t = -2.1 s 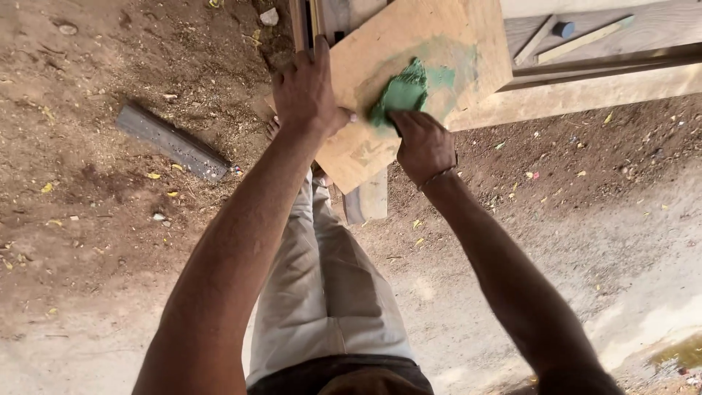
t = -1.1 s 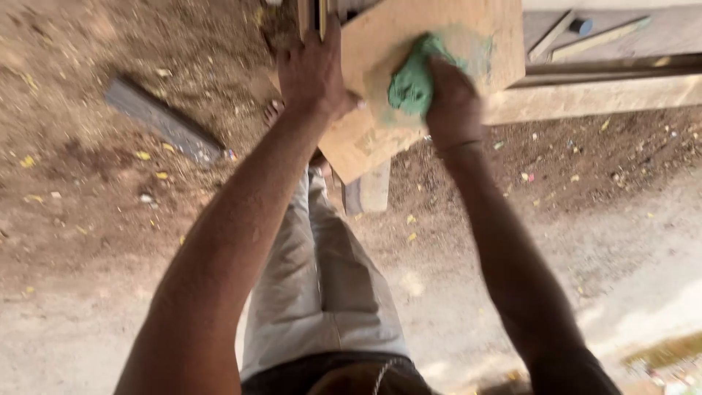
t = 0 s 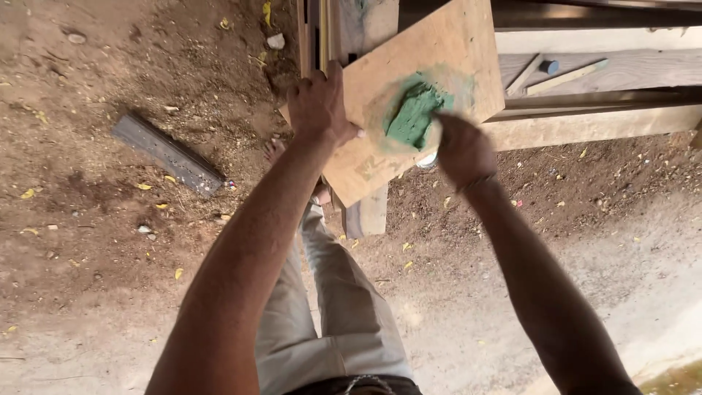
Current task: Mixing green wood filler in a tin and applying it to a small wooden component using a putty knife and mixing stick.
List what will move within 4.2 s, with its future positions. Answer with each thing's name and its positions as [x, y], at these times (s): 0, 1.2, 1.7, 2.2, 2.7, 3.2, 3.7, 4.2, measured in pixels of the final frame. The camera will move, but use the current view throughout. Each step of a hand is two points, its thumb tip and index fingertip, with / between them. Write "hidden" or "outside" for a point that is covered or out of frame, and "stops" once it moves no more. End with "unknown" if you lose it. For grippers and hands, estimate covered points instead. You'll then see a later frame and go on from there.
dark flat putty knife: [437, 116] [421, 92] [402, 122] [420, 124] [444, 116] [421, 93] [392, 135] [388, 109]
lump of green wood filler: [416, 114] [402, 106] [407, 99] [402, 118] [423, 98] [404, 108] [412, 96] [399, 98]
left hand: [357, 131]/[329, 60] [351, 128]/[326, 70] [348, 122]/[324, 64] [352, 127]/[322, 72] [344, 129]/[320, 71] [348, 132]/[319, 73] [348, 124]/[322, 71] [349, 121]/[320, 65]
right hand: [446, 117]/[425, 110] [429, 85]/[418, 82] [411, 121]/[411, 108] [429, 119]/[419, 114] [442, 114]/[447, 104] [429, 105]/[419, 97] [407, 126]/[402, 111] [408, 107]/[390, 98]

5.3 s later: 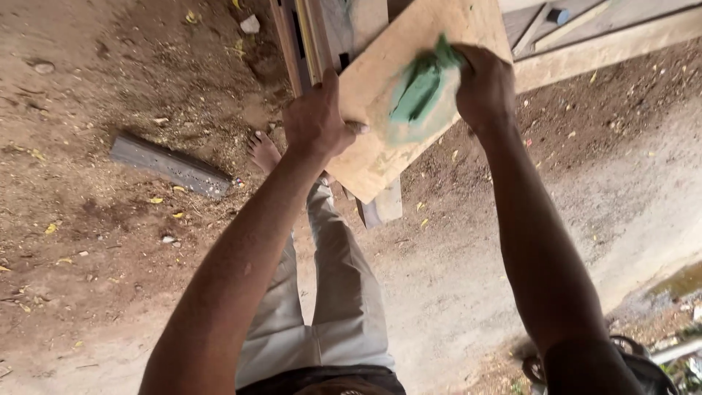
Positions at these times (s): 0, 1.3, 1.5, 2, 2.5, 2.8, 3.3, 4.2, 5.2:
dark flat putty knife: [461, 60] [448, 77] [414, 129] [430, 141] [416, 127] [431, 104] [424, 83] [426, 123] [433, 126]
lump of green wood filler: [420, 88] [429, 89] [432, 77] [426, 99] [421, 104] [453, 64] [441, 76] [422, 90] [431, 89]
left hand: [366, 133]/[329, 78] [367, 130]/[335, 67] [368, 118]/[333, 56] [373, 129]/[337, 68] [375, 125]/[335, 60] [375, 115]/[334, 53] [373, 120]/[331, 62] [369, 123]/[330, 64] [365, 121]/[329, 58]
right hand: [459, 66]/[443, 64] [432, 97]/[423, 83] [429, 118]/[419, 104] [450, 129]/[430, 126] [438, 114]/[414, 106] [439, 100]/[437, 83] [435, 78]/[415, 76] [449, 119]/[430, 114] [442, 115]/[430, 108]

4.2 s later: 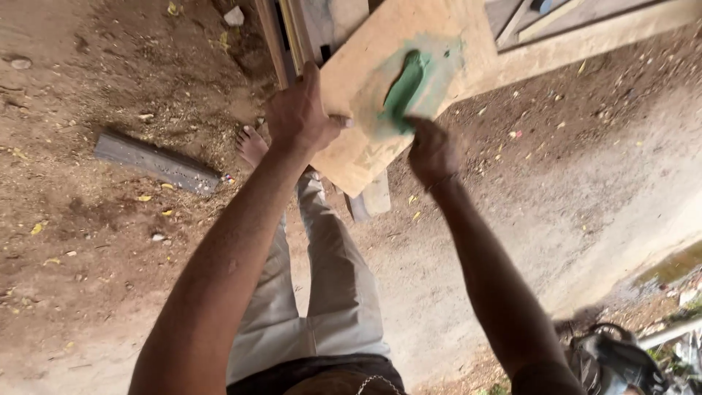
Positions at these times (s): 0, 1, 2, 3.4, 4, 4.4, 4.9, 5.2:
dark flat putty knife: [408, 123] [414, 125] [460, 63] [427, 126] [401, 139] [420, 77] [408, 126] [442, 52]
lump of green wood filler: [404, 90] [412, 89] [415, 92] [415, 96] [421, 89] [408, 88] [425, 78] [418, 83]
left hand: [351, 124]/[311, 65] [347, 122]/[309, 60] [351, 122]/[313, 66] [364, 117]/[323, 67] [362, 118]/[323, 63] [359, 120]/[317, 68] [358, 115]/[316, 59] [354, 124]/[312, 62]
right hand: [431, 118]/[412, 113] [422, 115]/[412, 108] [457, 73]/[442, 66] [427, 117]/[427, 117] [409, 127]/[401, 117] [427, 78]/[409, 72] [423, 117]/[417, 101] [447, 59]/[433, 53]

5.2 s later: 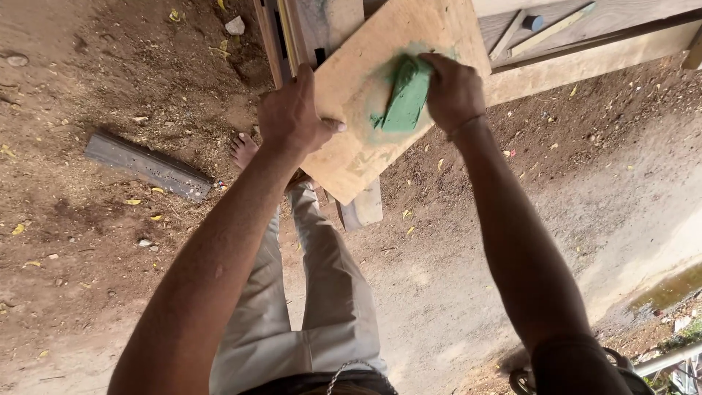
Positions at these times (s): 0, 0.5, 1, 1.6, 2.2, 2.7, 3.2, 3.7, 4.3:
dark flat putty knife: [429, 66] [409, 104] [391, 113] [451, 54] [393, 100] [444, 84] [414, 109] [429, 121] [412, 105]
lump of green wood filler: [406, 94] [411, 78] [410, 82] [412, 80] [415, 71] [415, 94] [405, 86] [406, 103] [407, 82]
left hand: [343, 132]/[302, 70] [342, 128]/[303, 72] [349, 122]/[309, 65] [350, 118]/[312, 62] [351, 109]/[309, 52] [356, 117]/[316, 61] [346, 122]/[313, 62] stops
right hand: [434, 72]/[421, 66] [413, 107]/[402, 92] [409, 105]/[393, 95] [450, 65]/[432, 57] [408, 100]/[406, 76] [451, 77]/[437, 72] [425, 100]/[427, 99] [434, 120]/[422, 110] [427, 99]/[430, 97]

